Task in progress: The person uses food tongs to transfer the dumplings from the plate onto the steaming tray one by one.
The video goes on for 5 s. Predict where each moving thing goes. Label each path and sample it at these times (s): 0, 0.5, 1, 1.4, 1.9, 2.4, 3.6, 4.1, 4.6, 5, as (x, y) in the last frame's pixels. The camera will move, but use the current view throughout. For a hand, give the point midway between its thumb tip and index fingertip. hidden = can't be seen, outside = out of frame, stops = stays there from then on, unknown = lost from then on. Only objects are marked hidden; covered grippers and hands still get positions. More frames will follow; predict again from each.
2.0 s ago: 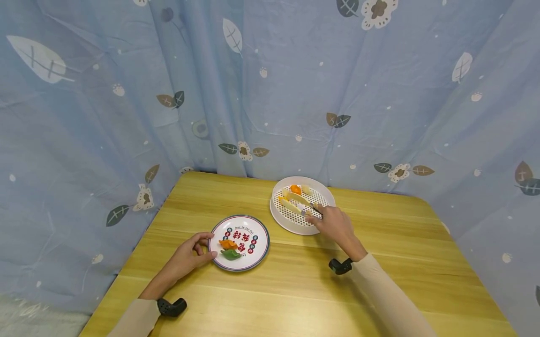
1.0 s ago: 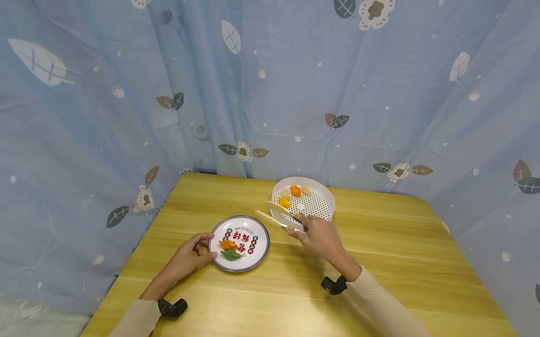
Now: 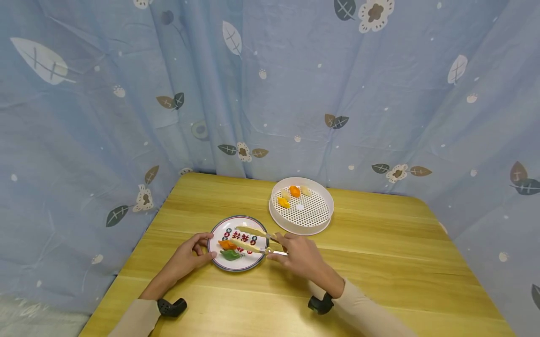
cream-tipped food tongs: (259, 242) (259, 243) (260, 246) (259, 247) (252, 247) (257, 244) (297, 219) (315, 214) stops
orange crescent dumpling: (227, 245) (227, 245) (227, 245) (227, 245) (226, 243) (225, 240) (268, 207) (291, 200) (298, 200) (298, 200)
right hand: (269, 250) (267, 249) (269, 254) (267, 254) (261, 253) (263, 249) (303, 228) (321, 221) (325, 219) (324, 217)

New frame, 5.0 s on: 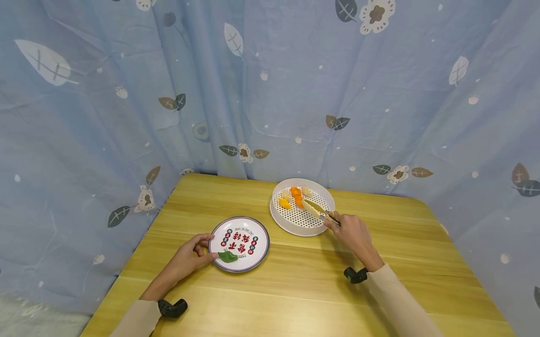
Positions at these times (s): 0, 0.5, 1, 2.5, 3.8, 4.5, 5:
cream-tipped food tongs: (319, 212) (318, 212) (316, 211) (271, 246) (256, 259) (252, 259) (260, 248)
green dumpling: (228, 256) (228, 256) (228, 256) (228, 256) (228, 256) (226, 252) (235, 240)
right hand: (325, 218) (325, 218) (321, 219) (280, 255) (266, 268) (261, 264) (269, 255)

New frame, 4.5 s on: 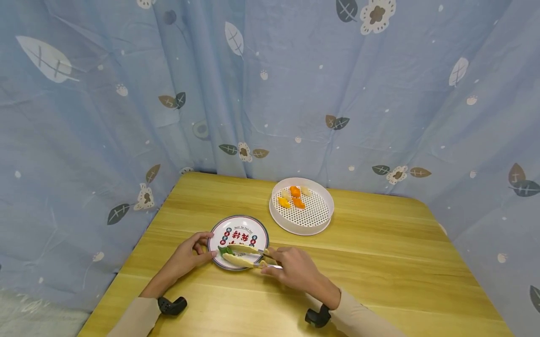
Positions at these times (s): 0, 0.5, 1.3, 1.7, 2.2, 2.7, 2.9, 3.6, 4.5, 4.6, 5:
cream-tipped food tongs: (251, 257) (260, 247) (284, 225) (299, 216) (313, 210) (325, 208) (326, 208) (325, 207) (325, 205) (323, 205) (316, 209)
green dumpling: (225, 251) (234, 238) (259, 212) (276, 201) (294, 194) (309, 195) (311, 196) (310, 198) (311, 203) stops
right hand: (261, 263) (269, 254) (291, 234) (306, 224) (322, 219) (334, 217) (335, 217) (334, 222) (333, 215) (331, 216) (324, 223)

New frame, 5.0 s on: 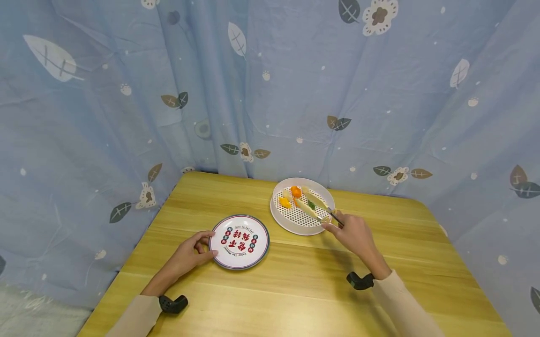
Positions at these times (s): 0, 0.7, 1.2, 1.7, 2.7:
cream-tipped food tongs: (317, 209) (294, 224) (282, 240) (273, 248) hidden
right hand: (325, 223) (303, 236) (291, 253) (284, 254) unknown

